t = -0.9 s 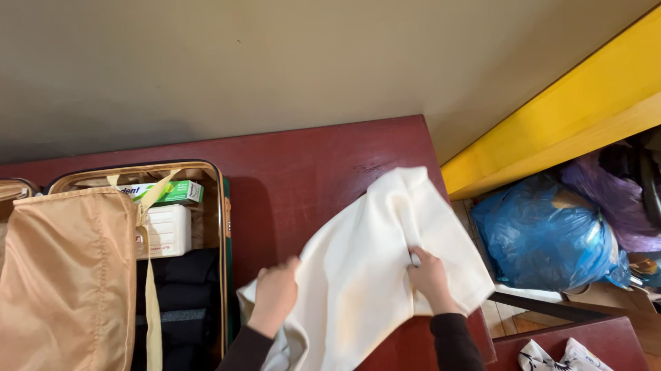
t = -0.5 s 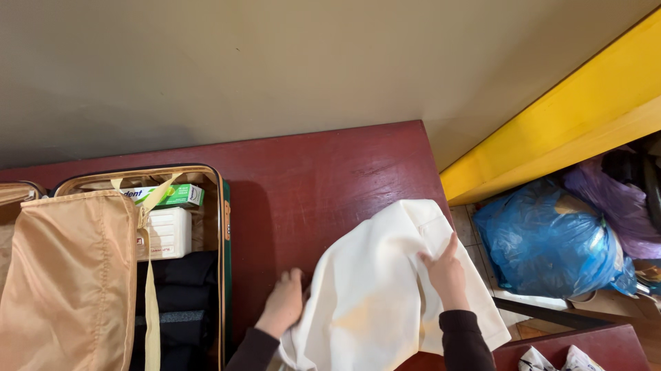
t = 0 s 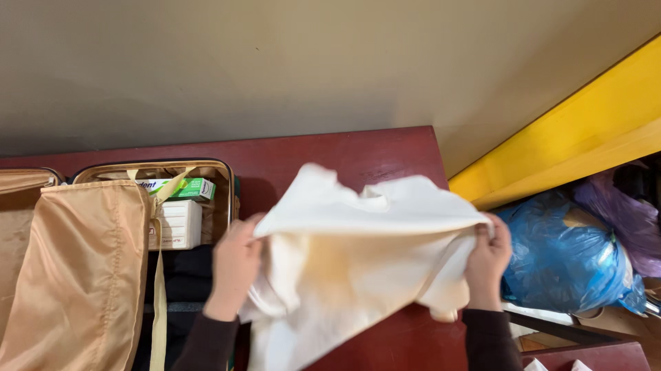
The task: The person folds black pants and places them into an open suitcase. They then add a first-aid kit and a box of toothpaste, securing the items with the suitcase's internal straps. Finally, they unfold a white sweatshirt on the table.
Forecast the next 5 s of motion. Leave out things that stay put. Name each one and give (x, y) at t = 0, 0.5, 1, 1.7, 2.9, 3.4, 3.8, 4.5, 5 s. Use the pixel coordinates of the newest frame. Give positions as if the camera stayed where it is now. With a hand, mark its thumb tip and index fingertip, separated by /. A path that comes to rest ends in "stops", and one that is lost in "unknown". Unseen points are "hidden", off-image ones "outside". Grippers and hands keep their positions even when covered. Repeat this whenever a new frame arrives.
white sweatshirt: (362, 245) (354, 277) (356, 299) (354, 235) (356, 240) (359, 263) (360, 266) (356, 244) (368, 258)
left hand: (257, 238)/(264, 215) (287, 293)/(280, 268) (281, 298)/(281, 295) (261, 216)/(250, 199) (287, 307)/(281, 301) (276, 333)/(271, 312) (259, 349)/(226, 298) (250, 306)/(255, 271) (263, 351)/(268, 319)
right hand: (478, 228)/(479, 221) (455, 270)/(456, 264) (441, 264)/(442, 250) (476, 207)/(481, 191) (419, 285)/(419, 275) (454, 326)/(449, 314) (501, 340)/(510, 318) (494, 278)/(500, 258) (498, 342)/(495, 315)

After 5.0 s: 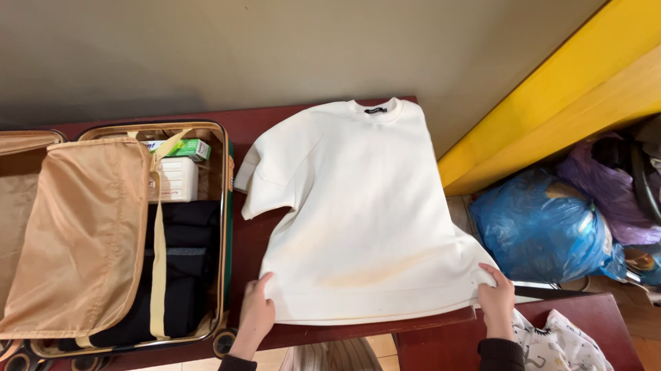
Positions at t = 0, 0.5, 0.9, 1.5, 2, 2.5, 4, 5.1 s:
white sweatshirt: (364, 214) (363, 221) (355, 214) (373, 218) (368, 201) (356, 208) (350, 221) (350, 221)
left hand: (266, 300)/(270, 272) (302, 301)/(303, 275) (315, 295)/(313, 268) (262, 196)/(268, 197) (218, 154)/(214, 141) (224, 180)/(184, 158) (316, 307)/(301, 269) (307, 311)/(298, 285)
right hand: (487, 288)/(484, 265) (388, 298)/(396, 291) (417, 276)/(436, 253) (316, 305)/(322, 264) (304, 312)/(294, 294) (352, 279)/(367, 253) (448, 276)/(460, 258) (449, 283)/(469, 263)

